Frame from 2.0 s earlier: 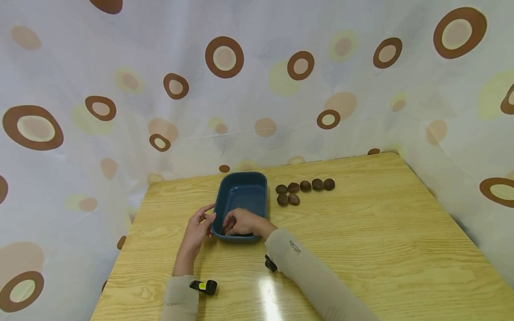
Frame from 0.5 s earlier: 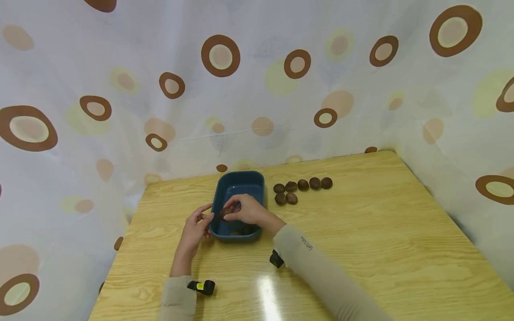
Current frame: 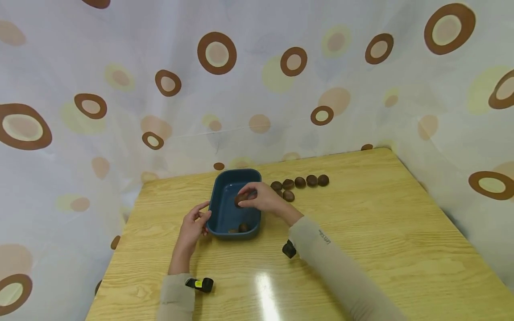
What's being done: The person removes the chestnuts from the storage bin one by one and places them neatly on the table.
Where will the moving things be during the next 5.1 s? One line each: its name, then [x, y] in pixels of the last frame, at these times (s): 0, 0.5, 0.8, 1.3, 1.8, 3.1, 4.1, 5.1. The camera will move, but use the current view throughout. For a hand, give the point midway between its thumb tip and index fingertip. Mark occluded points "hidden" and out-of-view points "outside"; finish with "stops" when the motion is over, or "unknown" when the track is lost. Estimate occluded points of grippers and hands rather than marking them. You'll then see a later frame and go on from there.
brown chestnut: [239, 201] [262, 193] [277, 188] [299, 188] [301, 192] stops
right hand: [246, 199] [268, 191] [283, 186] [303, 184] [305, 189] [305, 190] [293, 183] [226, 211]

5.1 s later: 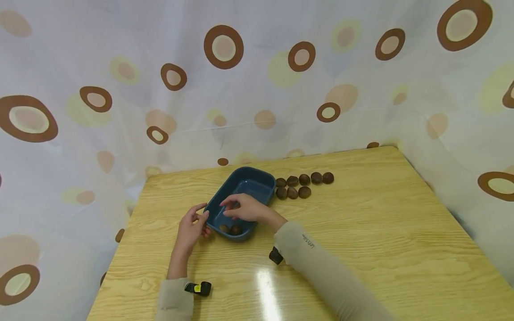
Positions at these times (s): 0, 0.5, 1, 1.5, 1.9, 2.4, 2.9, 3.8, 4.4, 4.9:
brown chestnut: [224, 228] [224, 228] [224, 227] [224, 226] [223, 225] [223, 219] [231, 205] [272, 187] [299, 185] [314, 185]
right hand: [230, 208] [223, 218] [227, 226] [225, 222] [224, 219] [224, 211] [233, 198] [275, 180] [302, 176] [317, 177]

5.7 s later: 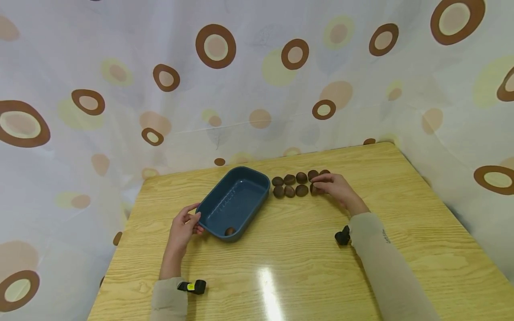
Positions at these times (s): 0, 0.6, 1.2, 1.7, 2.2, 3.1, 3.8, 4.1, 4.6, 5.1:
brown chestnut: [230, 231] [230, 231] [230, 231] [230, 231] [230, 231] [230, 231] [230, 231] [230, 231] [214, 232] [210, 227]
right hand: [316, 181] [315, 181] [318, 183] [319, 180] [302, 173] [230, 206] [216, 222] [218, 228] [220, 232] [216, 225]

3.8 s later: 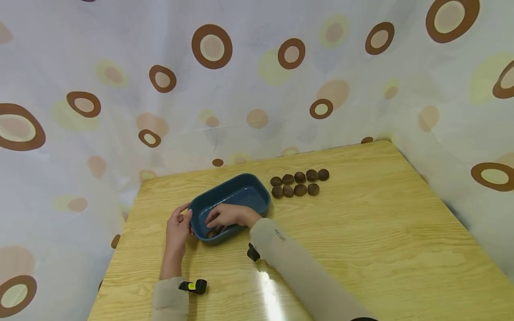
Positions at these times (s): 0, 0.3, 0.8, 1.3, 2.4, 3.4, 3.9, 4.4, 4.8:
brown chestnut: [212, 234] [212, 234] [211, 234] [206, 229] [208, 214] [256, 188] [293, 177] [315, 177] [325, 179]
right hand: [214, 223] [217, 229] [219, 233] [215, 226] [214, 212] [260, 187] [296, 175] [318, 174] [327, 177]

